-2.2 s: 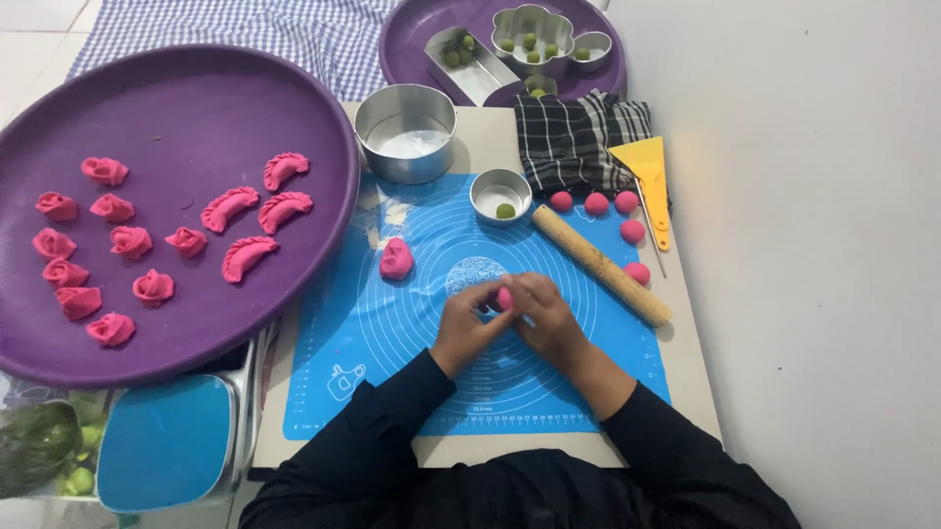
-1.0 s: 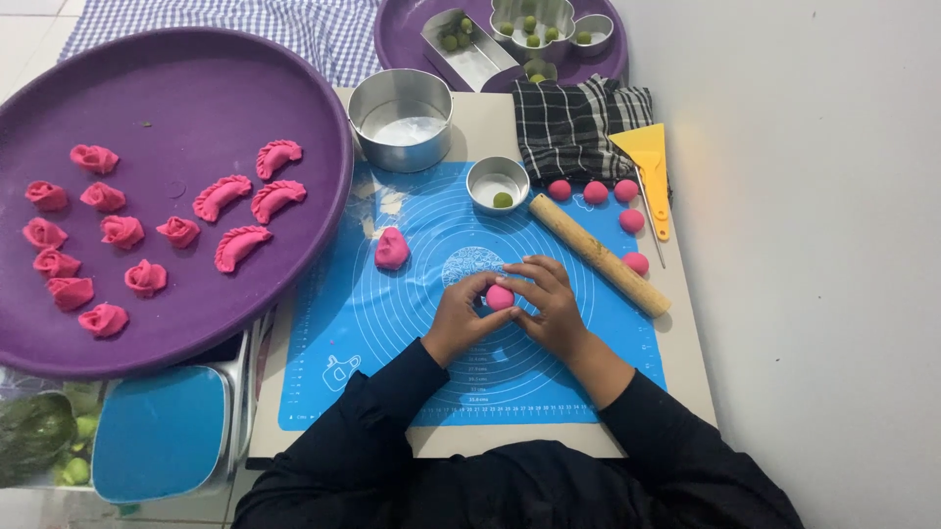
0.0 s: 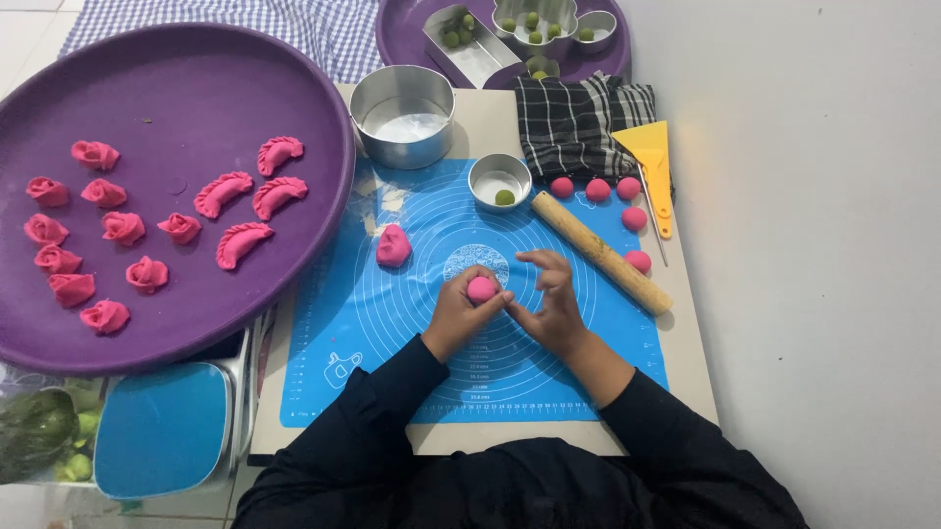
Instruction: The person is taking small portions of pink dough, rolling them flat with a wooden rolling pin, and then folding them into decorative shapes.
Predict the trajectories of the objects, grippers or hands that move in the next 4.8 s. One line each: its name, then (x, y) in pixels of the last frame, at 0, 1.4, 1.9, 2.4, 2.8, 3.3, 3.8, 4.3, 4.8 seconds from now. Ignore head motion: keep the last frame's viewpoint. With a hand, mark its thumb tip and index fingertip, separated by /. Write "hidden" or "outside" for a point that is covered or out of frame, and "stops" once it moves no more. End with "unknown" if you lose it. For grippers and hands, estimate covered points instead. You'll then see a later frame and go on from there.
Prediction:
pink dough portion: (481, 289) (467, 286) (469, 288) (476, 299) (477, 298) (477, 289) (464, 284) (462, 284) (476, 293)
left hand: (513, 295)/(499, 289) (499, 281)/(492, 285) (505, 285)/(490, 286) (478, 266)/(487, 291) (478, 272)/(493, 269) (474, 264)/(481, 276) (486, 270)/(486, 255) (488, 271)/(484, 268) (482, 266)/(484, 297)
right hand: (501, 297)/(534, 289) (541, 283)/(526, 306) (537, 278)/(524, 300) (545, 279)/(531, 319) (547, 280)/(530, 317) (539, 279)/(525, 307) (541, 287)/(522, 304) (551, 289)/(519, 296) (549, 288)/(520, 294)

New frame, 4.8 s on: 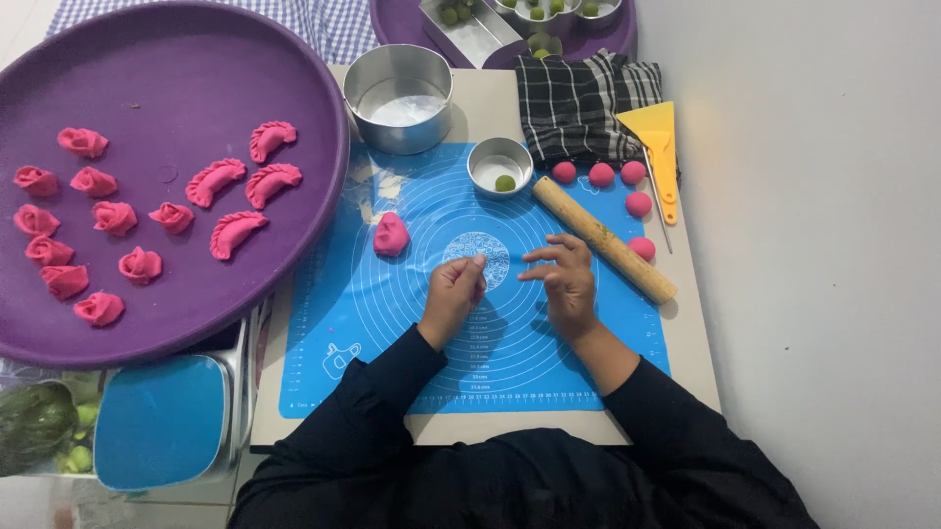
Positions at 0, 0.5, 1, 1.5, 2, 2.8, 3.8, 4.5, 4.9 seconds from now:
pink dough portion: (476, 282) (465, 273) (463, 269) (466, 270) (482, 274) (556, 318) (550, 316) (542, 313) (549, 317)
wooden rolling pin: (604, 240) (604, 240) (604, 240) (604, 240) (604, 238) (632, 308) (667, 312) stops
left hand: (483, 254)/(485, 286) (493, 261)/(489, 269) (484, 259)/(478, 251) (490, 262)/(485, 257) (500, 278)/(499, 262) (577, 329)/(571, 312) (557, 329)/(560, 304) (548, 330)/(547, 303) (553, 334)/(559, 299)
right hand: (552, 277)/(522, 283) (548, 271)/(533, 308) (548, 269)/(576, 270) (529, 264)/(558, 250) (575, 245)/(591, 216) (642, 294)/(621, 294) (681, 298)/(651, 293) stops

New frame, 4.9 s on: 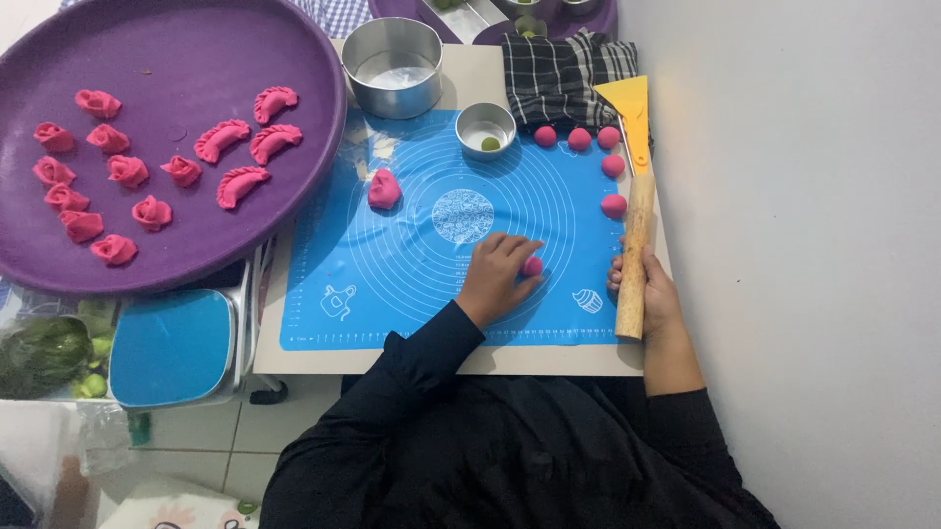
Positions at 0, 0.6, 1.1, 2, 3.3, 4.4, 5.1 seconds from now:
wooden rolling pin: (635, 257) (635, 257) (627, 248) (540, 251) (537, 253) (538, 274) (536, 246)
left hand: (535, 279)/(540, 245) (534, 281)/(544, 258) (540, 269)/(545, 245) (517, 229)/(496, 251) (508, 232)/(501, 193) (521, 268)/(509, 230) (514, 217)/(494, 179)
right hand: (646, 244)/(622, 241) (644, 243)/(621, 243) (630, 245)/(619, 239) (554, 272)/(553, 238) (555, 230)/(569, 196) (553, 270)/(569, 246) (544, 213)/(571, 176)

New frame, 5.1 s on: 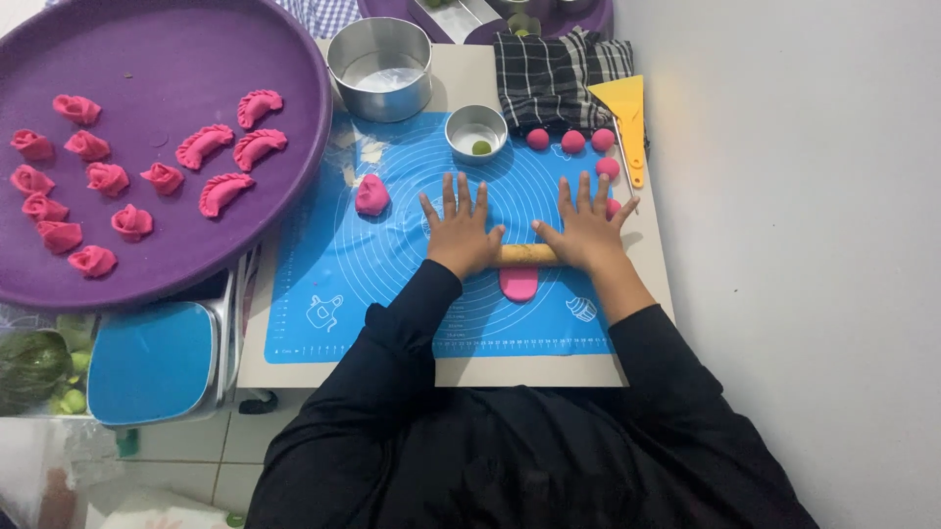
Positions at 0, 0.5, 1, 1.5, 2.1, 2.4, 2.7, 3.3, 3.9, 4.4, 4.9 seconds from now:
wooden rolling pin: (526, 254) (527, 269) (528, 291) (527, 276) (545, 208) (576, 187) (596, 177) stops
left hand: (504, 225)/(483, 185) (504, 252)/(485, 215) (489, 313)/(491, 262) (502, 274)/(488, 228) (513, 266)/(522, 240) (514, 258)/(514, 249) (517, 261)/(519, 255) (488, 284)/(476, 267) (511, 279)/(512, 273) (491, 271)/(492, 245) (489, 269)/(495, 243)
right hand: (535, 221)/(563, 182) (538, 247)/(558, 215) (545, 291)/(570, 246) (541, 254)/(560, 221) (558, 224)/(556, 215) (592, 198)/(579, 209) (612, 191)/(595, 210) stops

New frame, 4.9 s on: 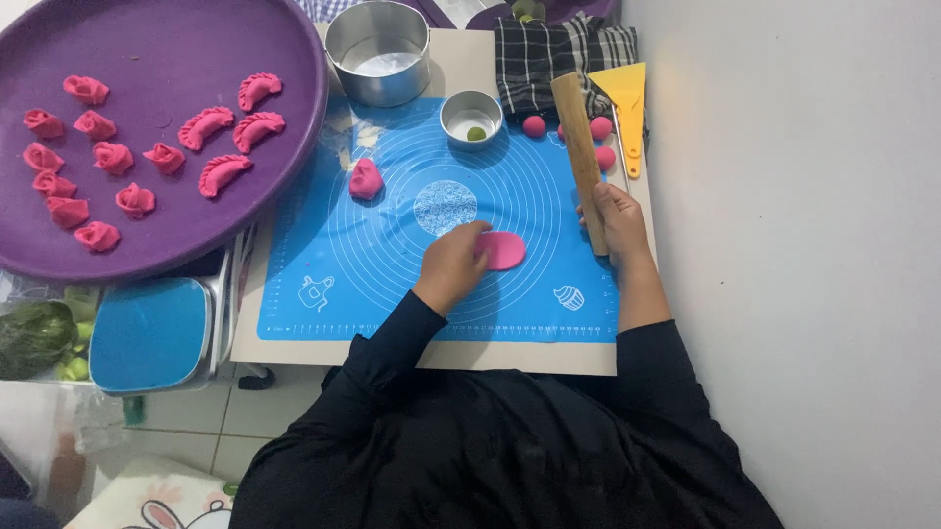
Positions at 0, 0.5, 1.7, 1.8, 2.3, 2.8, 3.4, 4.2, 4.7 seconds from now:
wooden rolling pin: (584, 166) (581, 167) (570, 172) (570, 172) (525, 216) (513, 245) (512, 257) (511, 271) (511, 256)
left hand: (481, 252)/(488, 227) (491, 251)/(494, 241) (471, 250)/(473, 237) (474, 255)/(474, 238) (474, 234)/(482, 206) (476, 217)/(470, 185) (482, 233)/(468, 204) (481, 264)/(466, 229) (482, 230)/(467, 194)
right hand: (599, 177)/(583, 195) (595, 179)/(583, 197) (583, 184)/(570, 194) (581, 184)/(570, 195) (530, 237)/(549, 217) (520, 253)/(527, 230) (532, 240)/(544, 213) (531, 267)/(553, 234) (532, 236)/(548, 200)

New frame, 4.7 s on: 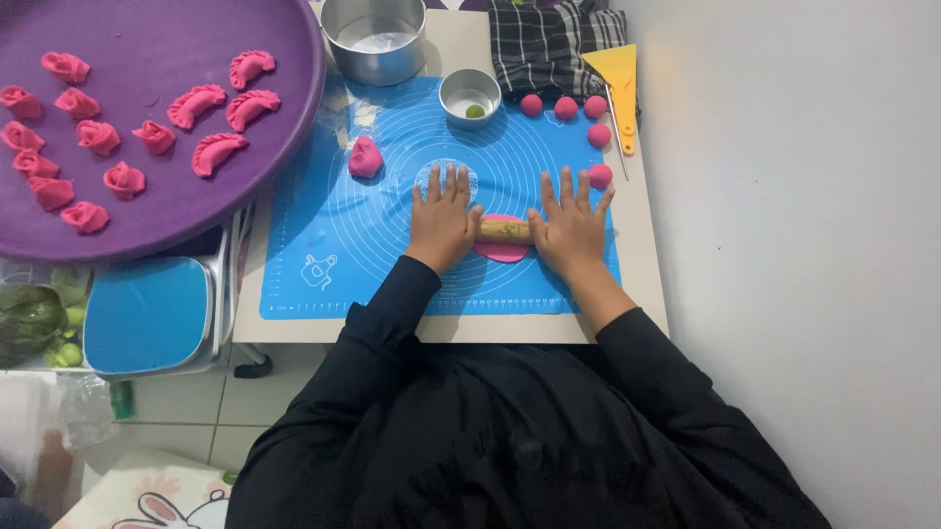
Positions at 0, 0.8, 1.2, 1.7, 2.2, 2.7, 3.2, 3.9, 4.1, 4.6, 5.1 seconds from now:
pink dough portion: (501, 240) (501, 240) (501, 240) (501, 240) (501, 240) (501, 240) (501, 240) (504, 207) (503, 205) (504, 228) (501, 237)
wooden rolling pin: (509, 231) (506, 215) (506, 210) (505, 219) (505, 237) (504, 261) (503, 237) (506, 208) (505, 207) (504, 234) (508, 273)
left hand: (481, 205)/(464, 170) (480, 177)/(459, 135) (481, 169)/(454, 127) (483, 183)/(454, 136) (495, 245)/(450, 184) (490, 291)/(450, 233) (485, 236)/(450, 187) (487, 163)/(449, 120) (487, 157)/(447, 117) (486, 239)/(455, 179) (464, 286)/(462, 259)
right hand: (530, 210)/(544, 176) (526, 188)/(554, 145) (524, 179)/(559, 138) (524, 193)/(550, 159) (524, 234)/(547, 194) (527, 282)/(556, 236) (531, 225)/(551, 193) (536, 168)/(563, 130) (535, 166)/(563, 130) (535, 216)/(553, 183) (559, 285)/(550, 259)

